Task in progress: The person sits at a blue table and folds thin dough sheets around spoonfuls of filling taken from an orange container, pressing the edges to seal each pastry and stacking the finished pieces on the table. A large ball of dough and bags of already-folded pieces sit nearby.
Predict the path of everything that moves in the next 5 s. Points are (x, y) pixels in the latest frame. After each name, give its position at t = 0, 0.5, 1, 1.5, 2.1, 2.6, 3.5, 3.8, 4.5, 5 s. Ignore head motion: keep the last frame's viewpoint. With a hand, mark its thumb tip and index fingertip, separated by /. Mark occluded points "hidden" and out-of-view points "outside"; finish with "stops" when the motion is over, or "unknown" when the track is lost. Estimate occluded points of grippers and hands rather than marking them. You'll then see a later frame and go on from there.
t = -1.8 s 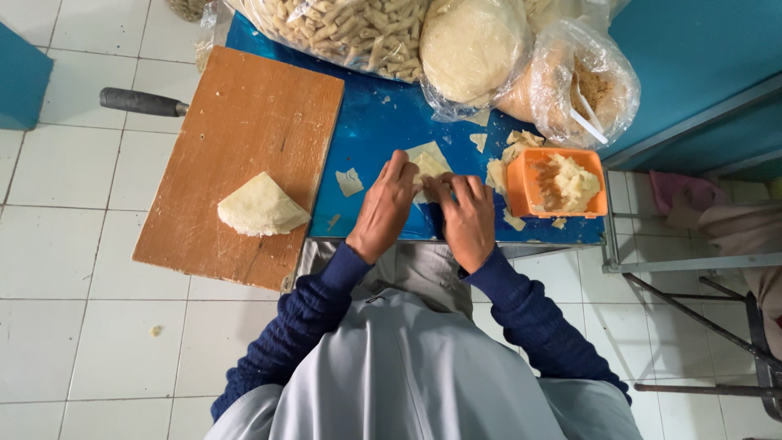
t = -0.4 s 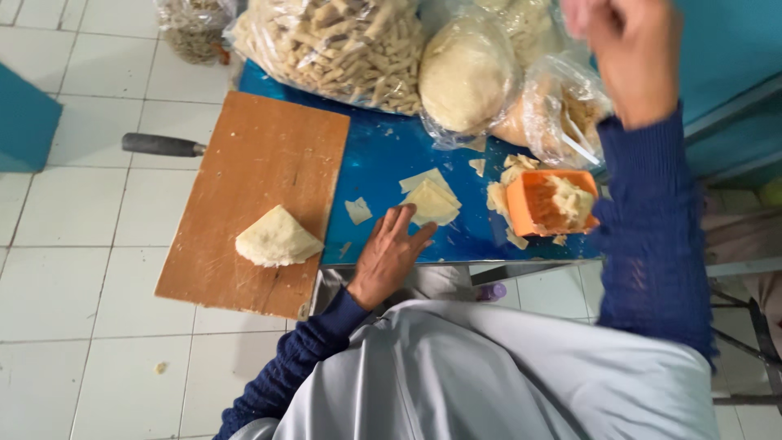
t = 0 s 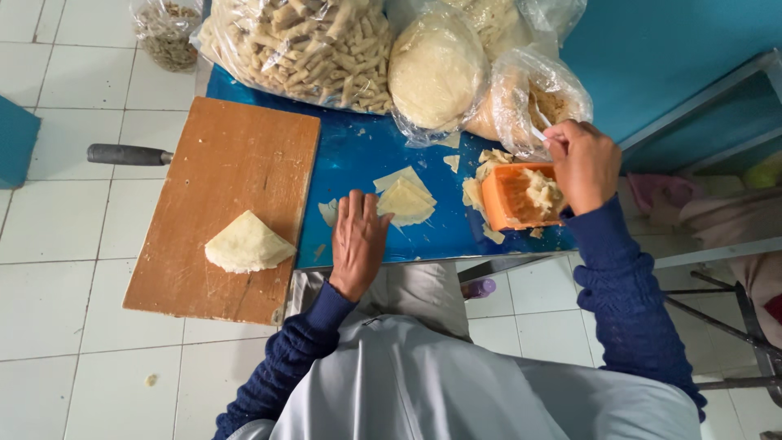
white plastic spoon: (539, 133) (541, 135) (482, 160) (422, 206) (482, 170) (549, 144) stops
left hand: (389, 218)/(376, 205) (384, 216)/(374, 205) (388, 217)/(376, 211) (390, 215)/(382, 206) (387, 211)/(387, 208) (390, 211)/(392, 197) (407, 225)/(401, 198) (401, 212)/(402, 204) (394, 210)/(401, 200) (400, 195)/(397, 195)
right hand: (550, 140)/(554, 134) (555, 143)/(555, 136) (513, 181)/(506, 172) (451, 213)/(446, 207) (514, 188)/(513, 181) (465, 189)/(460, 182) (425, 217)/(422, 207) (419, 200)/(420, 197) (412, 206)/(408, 197) (409, 201)/(411, 194)

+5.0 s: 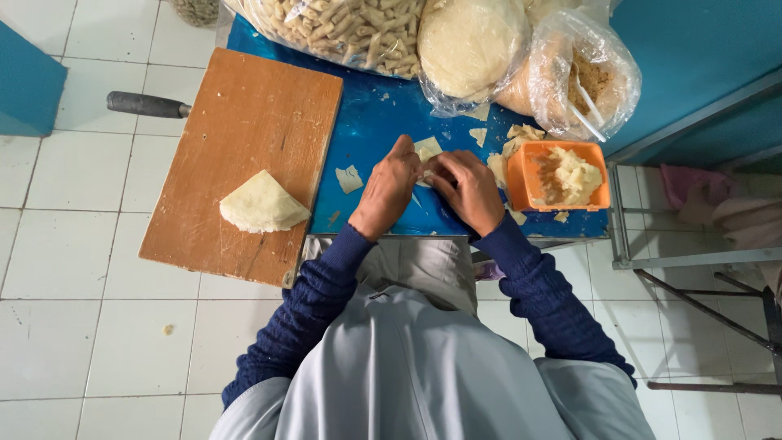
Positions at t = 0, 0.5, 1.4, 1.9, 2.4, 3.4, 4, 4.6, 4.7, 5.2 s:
white plastic spoon: (585, 121) (585, 121) (585, 121) (585, 121) (585, 121) (582, 107) (581, 104) (573, 102) (530, 114) (441, 162)
thin dough wrapper: (424, 172) (425, 172) (420, 158) (461, 81) hidden hidden hidden hidden hidden hidden
left hand: (419, 168)/(416, 168) (419, 179)/(419, 168) (411, 200)/(421, 176) (419, 204)/(434, 180) (424, 204)/(435, 183) (413, 201)/(424, 182) (412, 201)/(423, 182) (404, 180)/(399, 162) (401, 174)/(396, 158) (396, 171)/(415, 149)
right hand: (429, 175)/(430, 168) (429, 172)/(432, 165) (444, 161)/(421, 131) (444, 86)/(441, 55) unknown

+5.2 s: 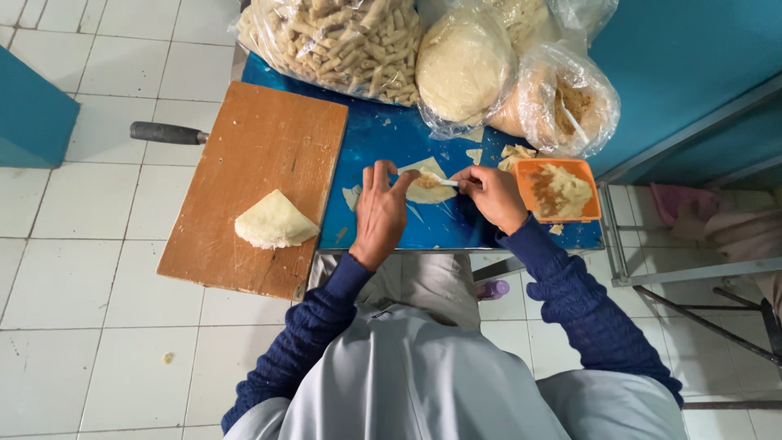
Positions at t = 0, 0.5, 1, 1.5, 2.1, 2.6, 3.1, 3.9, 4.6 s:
white plastic spoon: (440, 182) (442, 184) (438, 176) (567, 125) (576, 139) stops
left hand: (397, 191)/(415, 170) (402, 198)/(425, 179) (407, 197)/(397, 185) (402, 193)/(400, 184) (397, 184)/(400, 173) (412, 188)/(411, 164) (425, 209)/(420, 185) (423, 193)/(420, 184) (419, 175)/(418, 171)
right hand: (451, 176)/(447, 174) (456, 181)/(452, 176) (457, 175)/(450, 172) (585, 136)/(576, 122) (454, 187)/(458, 182) (447, 187)/(446, 185) (442, 192)/(439, 187) (427, 187)/(429, 180) (423, 182)/(425, 174)

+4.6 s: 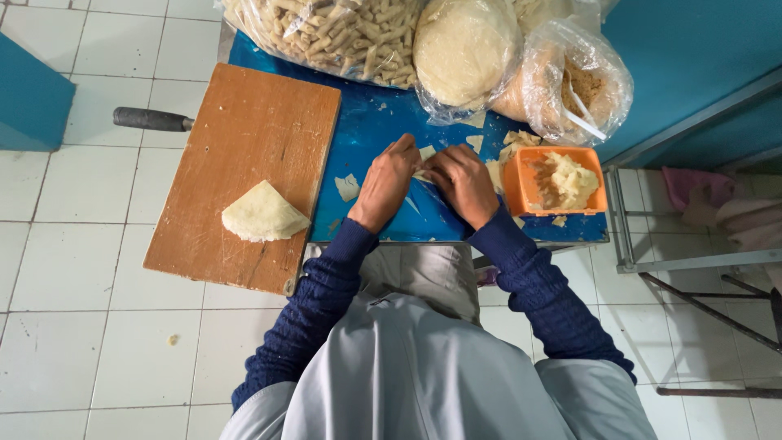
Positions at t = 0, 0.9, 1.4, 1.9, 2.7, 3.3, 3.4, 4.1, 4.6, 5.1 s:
white plastic spoon: (586, 126) (586, 126) (586, 126) (586, 126) (577, 120) (557, 115) (554, 114) (576, 104) (453, 172) (433, 200)
thin dough wrapper: (423, 170) (424, 152) (490, 9) hidden hidden hidden hidden hidden hidden hidden
thin dough wrapper: hidden (428, 168) (428, 168) (441, 168) (418, 195) stops
left hand: (418, 162)/(417, 158) (396, 158)/(398, 149) (411, 150)/(412, 141) (444, 155)/(438, 146) (404, 197)/(403, 166) (396, 203)/(392, 173) (396, 203)/(392, 173) (392, 203)/(389, 171) (391, 204)/(388, 171) (397, 200)/(396, 168)
right hand: (422, 169)/(424, 161) (441, 154)/(414, 119) (471, 8)/(478, 7) outside (596, 126)/(596, 121) (580, 138)/(576, 129) (576, 134)/(573, 127) (601, 116)/(595, 108) (486, 191)/(478, 180) (468, 205)/(459, 198)

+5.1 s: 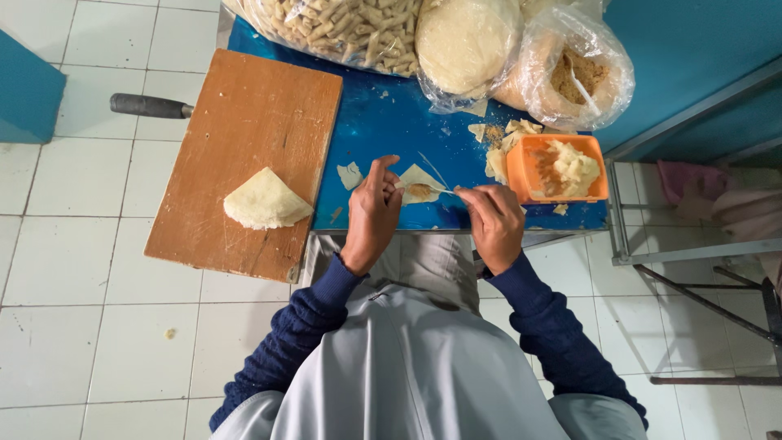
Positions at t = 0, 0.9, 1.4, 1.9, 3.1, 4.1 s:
white plastic spoon: (434, 191) (522, 144) (583, 112) stops
left hand: (398, 191)/(396, 158) (415, 208)/(420, 177) (415, 207)/(418, 174) (419, 208)/(422, 170) (401, 186)/(406, 186) (410, 197)/(411, 187)
right hand: (469, 196)/(459, 188) (585, 103)/(584, 82) (450, 199)/(446, 186) (433, 199)/(430, 191) (423, 191)/(419, 184) (422, 187)/(421, 182)

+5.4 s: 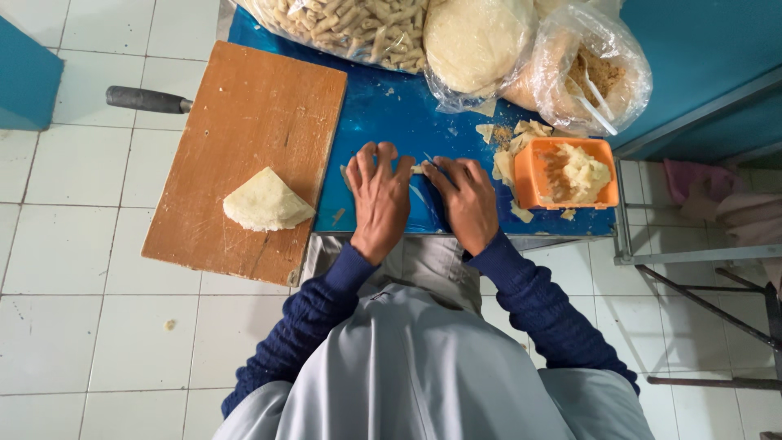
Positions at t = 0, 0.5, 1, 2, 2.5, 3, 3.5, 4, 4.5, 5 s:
wedge-shaped stack of dough sheets: (268, 203) (268, 203) (273, 202) (294, 169) (398, 165) (422, 166) (442, 161) (429, 165) (413, 168) (387, 190)
thin dough wrapper: (420, 170) (430, 101) hidden hidden hidden hidden hidden hidden hidden hidden
thin dough wrapper: hidden hidden hidden hidden hidden hidden hidden hidden (421, 190) (443, 151)
left hand: (398, 177)/(409, 158) (273, 202)/(241, 165) (285, 210)/(260, 188) (300, 194)/(286, 181) (388, 172)/(385, 163) (395, 160)/(407, 155) (421, 163)/(422, 145) (386, 160)/(429, 147) (386, 164)/(423, 152) (354, 186)/(389, 169)
right hand: (441, 185)/(429, 164) (447, 98)/(446, 87) outside (302, 142)/(297, 150) (425, 155)/(406, 139) (447, 168)/(462, 126) (461, 176)/(485, 129) (450, 177)/(470, 128) (436, 179)/(435, 169) (459, 149)/(461, 146)

